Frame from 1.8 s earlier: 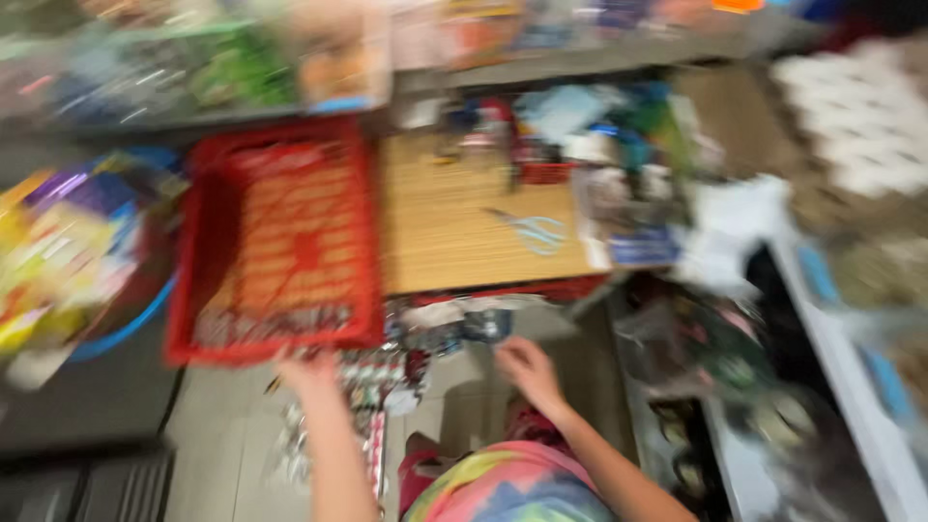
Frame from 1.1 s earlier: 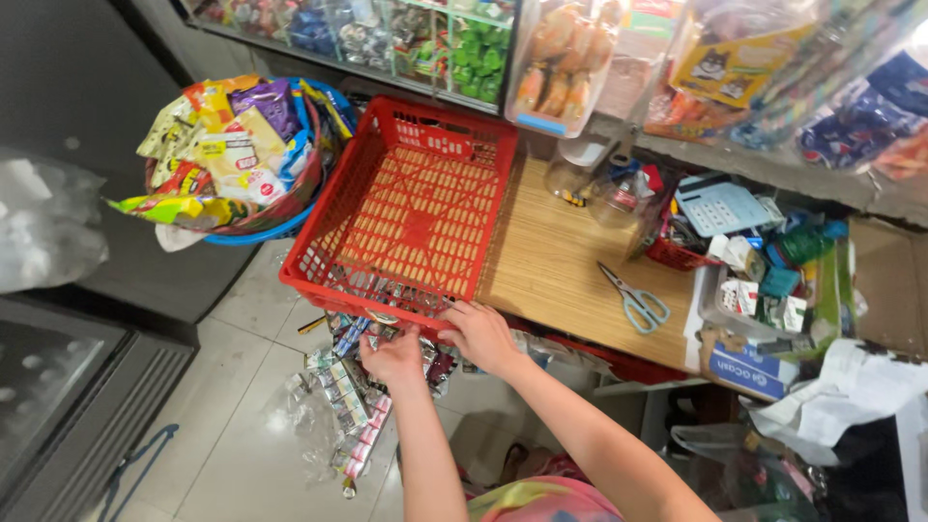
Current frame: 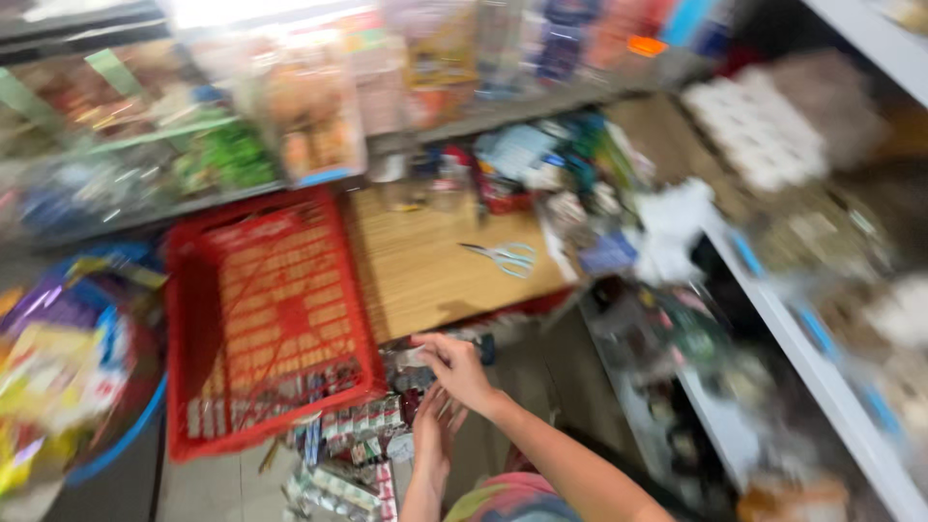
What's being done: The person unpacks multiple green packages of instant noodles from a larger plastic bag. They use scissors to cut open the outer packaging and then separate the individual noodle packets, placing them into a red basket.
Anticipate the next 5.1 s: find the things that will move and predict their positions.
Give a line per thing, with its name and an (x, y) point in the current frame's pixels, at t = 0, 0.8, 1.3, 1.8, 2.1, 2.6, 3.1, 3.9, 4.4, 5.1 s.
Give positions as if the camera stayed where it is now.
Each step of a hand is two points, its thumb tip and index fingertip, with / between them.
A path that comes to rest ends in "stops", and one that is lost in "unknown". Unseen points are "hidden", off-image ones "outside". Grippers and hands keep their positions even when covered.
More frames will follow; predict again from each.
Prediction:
light green noodle multipack: hidden outside outside outside outside outside (488, 274) (410, 265) stops
dark green noodle multipack: hidden (653, 519) (653, 519) (653, 519) (653, 519) (653, 519) (653, 519) (653, 519) outside (673, 439)
left hand: (439, 394)/(432, 379) (624, 521)/(651, 517) outside/(578, 504) outside/(613, 521) outside outside/(670, 512) (498, 303)/(443, 289) (562, 407)/(548, 371) (554, 442)/(563, 409) (618, 483)/(612, 400)
right hand: (422, 355)/(421, 341) outside outside outside outside (686, 496)/(690, 512) (657, 449)/(654, 443) (634, 517)/(640, 520) outside (663, 450)/(652, 444)

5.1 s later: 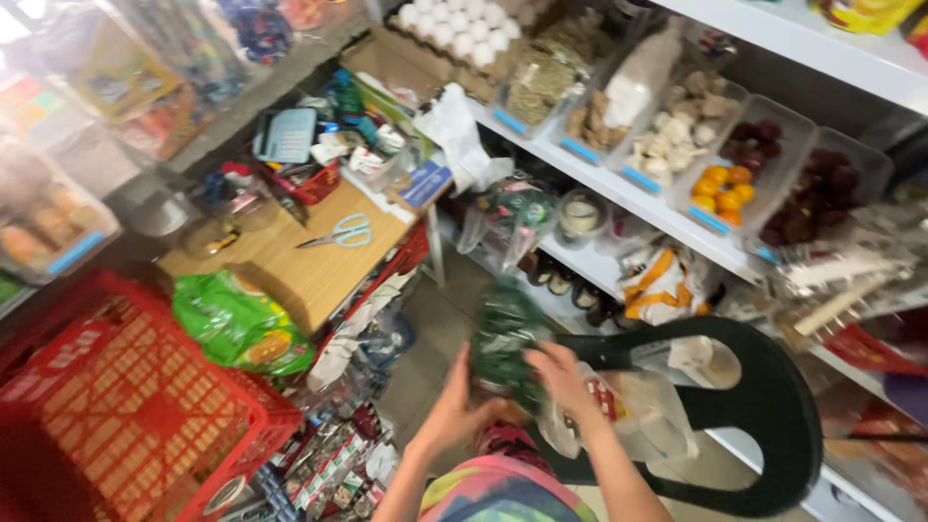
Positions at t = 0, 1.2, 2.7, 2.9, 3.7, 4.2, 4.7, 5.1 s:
dark green noodle multipack: (508, 345) (305, 248) (294, 212) (279, 202) (293, 227) (292, 226) (290, 225) (292, 207)
light blue scissors: (339, 235) (339, 235) (339, 235) (339, 235) (339, 235) (356, 241) (335, 174) (284, 143)
left hand: (499, 403)/(465, 342) (327, 256)/(295, 260) (282, 217)/(276, 214) (339, 201)/(315, 199) (301, 264)/(290, 265) (309, 204)/(268, 199) (266, 196)/(262, 201) (270, 184)/(263, 187)
right hand: (527, 357)/(520, 357) (319, 248)/(309, 236) (310, 206)/(305, 200) (276, 190)/(250, 197) (279, 196)/(270, 196) (364, 242)/(349, 232) (354, 176)/(337, 178) (319, 143)/(270, 128)

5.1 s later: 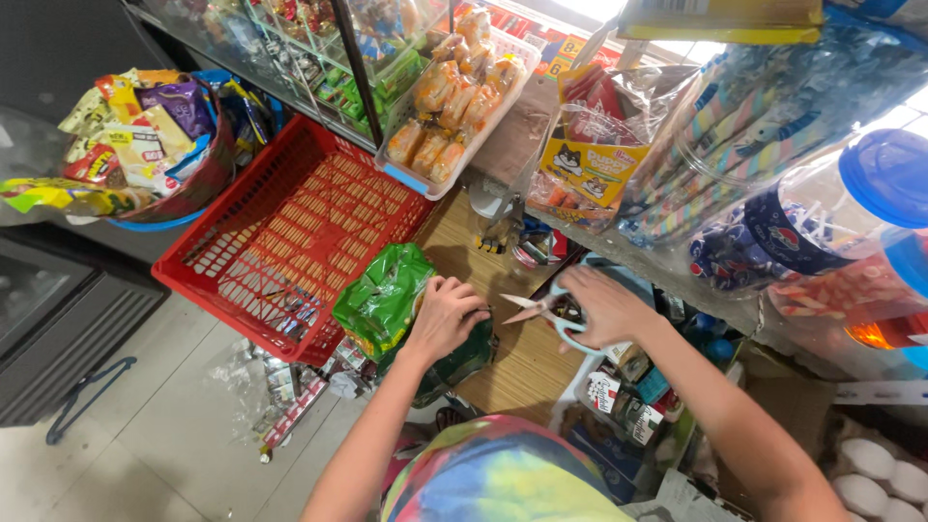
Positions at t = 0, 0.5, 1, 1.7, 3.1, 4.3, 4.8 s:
dark green noodle multipack: (457, 352) (457, 358) (459, 358) (454, 363) (435, 378) (453, 356) (445, 373)
light blue scissors: (551, 309) (534, 313) (518, 322) (499, 327) (458, 359) (526, 377) hidden
dark green wrapper strip: hidden hidden hidden hidden (458, 328) (257, 289) (257, 289)
left hand: (486, 316)/(482, 309) (496, 324)/(493, 318) (478, 338)/(471, 332) (471, 339)/(464, 320) (430, 349)/(430, 340) (489, 366)/(464, 346) (420, 341)/(423, 328)
right hand: (561, 350)/(563, 290) (552, 339)/(542, 296) (540, 350)/(524, 301) (513, 356)/(499, 310) (453, 378)/(445, 340) (534, 407)/(536, 400) (484, 354)/(495, 328)

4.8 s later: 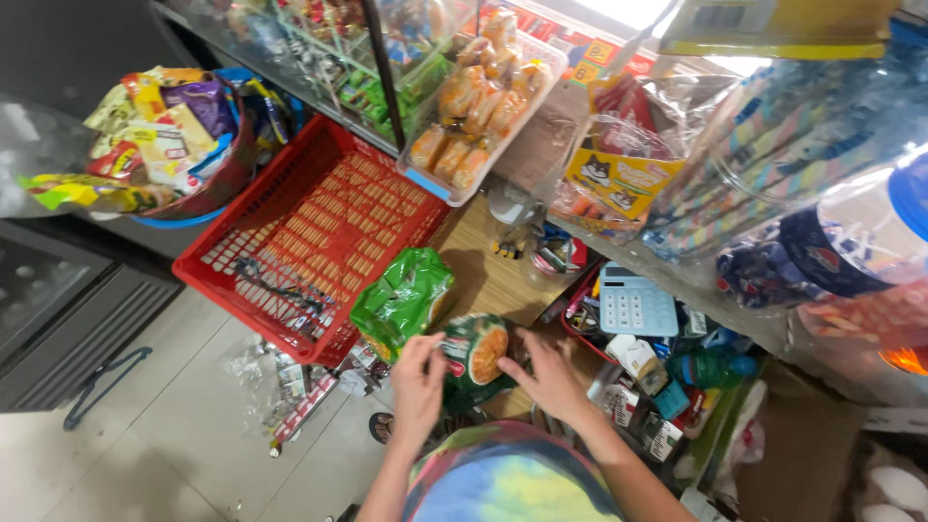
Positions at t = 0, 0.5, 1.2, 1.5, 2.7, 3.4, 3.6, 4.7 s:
dark green noodle multipack: (467, 383) (440, 392) (440, 392) (440, 392) (440, 392) (440, 392) (440, 392) (477, 377)
dark green wrapper strip: (278, 287) (278, 287) (302, 303) (313, 295) hidden hidden hidden (279, 506)
dark green noodle packet: (473, 349) (436, 345) (415, 316) (397, 322) (288, 375) (356, 361) (352, 342) (487, 289)
left hand: (441, 349)/(444, 336) (369, 351)/(372, 344) (304, 292)/(303, 277) (306, 295)/(309, 285) (286, 383)/(279, 351) (344, 368)/(338, 356) (339, 352)/(332, 337) (450, 407)/(430, 357)
right hand: (504, 363)/(515, 336) (478, 340)/(475, 315) (456, 338)/(460, 323) (440, 349)/(444, 336) (352, 356)/(356, 353) (406, 299)/(403, 304) (416, 336)/(421, 330) (482, 277)/(500, 256)

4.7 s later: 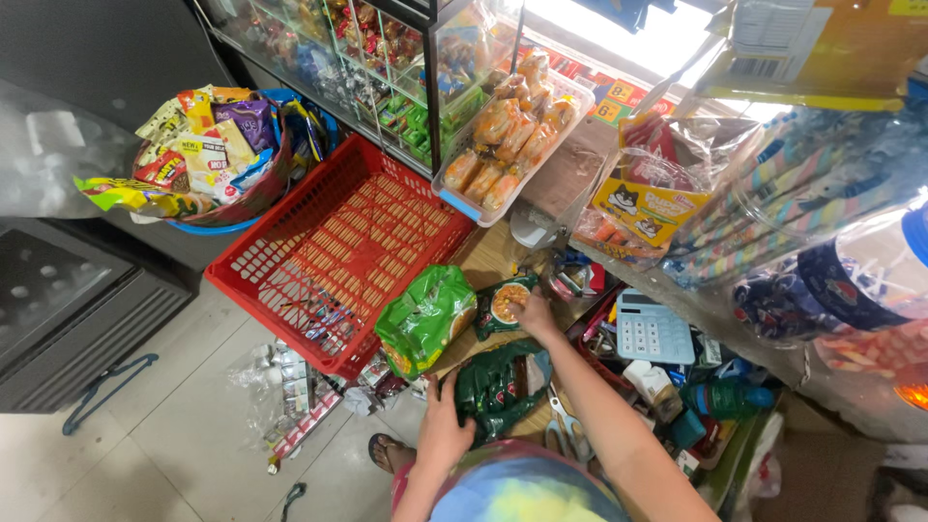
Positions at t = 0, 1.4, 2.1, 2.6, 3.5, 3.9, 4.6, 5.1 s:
dark green noodle multipack: (500, 386) (522, 469) (513, 421) (550, 421) stops
dark green noodle packet: (506, 306) (538, 313) stops
dark green noodle packet: hidden (498, 379) (515, 351) (497, 347) (507, 376) (501, 381) (530, 355) (514, 363)
left hand: (468, 418)/(450, 367) (519, 426)/(452, 351) (500, 393)/(473, 350) (488, 377)/(466, 351) (443, 353)/(442, 353) (424, 338)/(433, 339) (474, 385)/(470, 379) (494, 384)/(474, 353)
right hand: (501, 294)/(519, 275) (525, 356)/(536, 354) (549, 328)/(561, 330) (569, 328)/(567, 317) (517, 383)/(524, 354) (522, 381)/(526, 347) (551, 354)/(546, 337) (534, 358)/(538, 332)

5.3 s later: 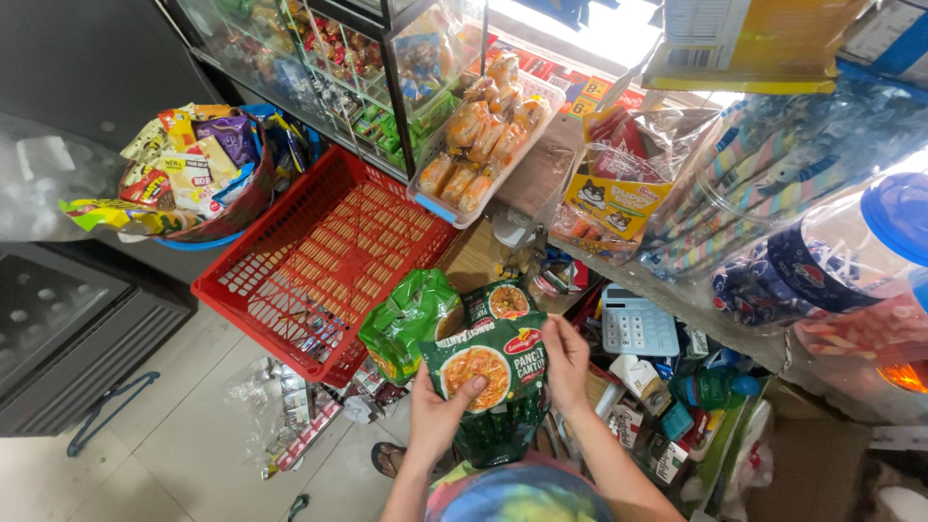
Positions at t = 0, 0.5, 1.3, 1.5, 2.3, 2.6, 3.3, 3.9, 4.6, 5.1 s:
dark green noodle multipack: (499, 425) (499, 425) (499, 425) (499, 425) (499, 425) (499, 425) (494, 403) (507, 407) (498, 384) (510, 385)
dark green noodle packet: (489, 365) (452, 347) (419, 342) (448, 362) (525, 291) (494, 301) (503, 306) stops
dark green noodle packet: hidden hidden hidden hidden hidden hidden hidden hidden (519, 374) (537, 358)
left hand: (483, 380)/(462, 347) (446, 368)/(425, 344) (411, 365)/(396, 347) (436, 378)/(421, 353) (372, 350)/(358, 345) (419, 357)/(414, 350) (425, 377)/(427, 356) (500, 437)/(507, 413) (491, 439)/(480, 367) (492, 424)/(485, 369)
right hand: (539, 325)/(531, 320) (526, 338)/(521, 335) (551, 324)/(544, 324) (508, 355)/(506, 347) (532, 309)/(560, 277) (500, 306)/(521, 275) (515, 401)/(507, 364) (527, 399)/(508, 364) (536, 372)/(545, 353) (565, 351)/(583, 332)

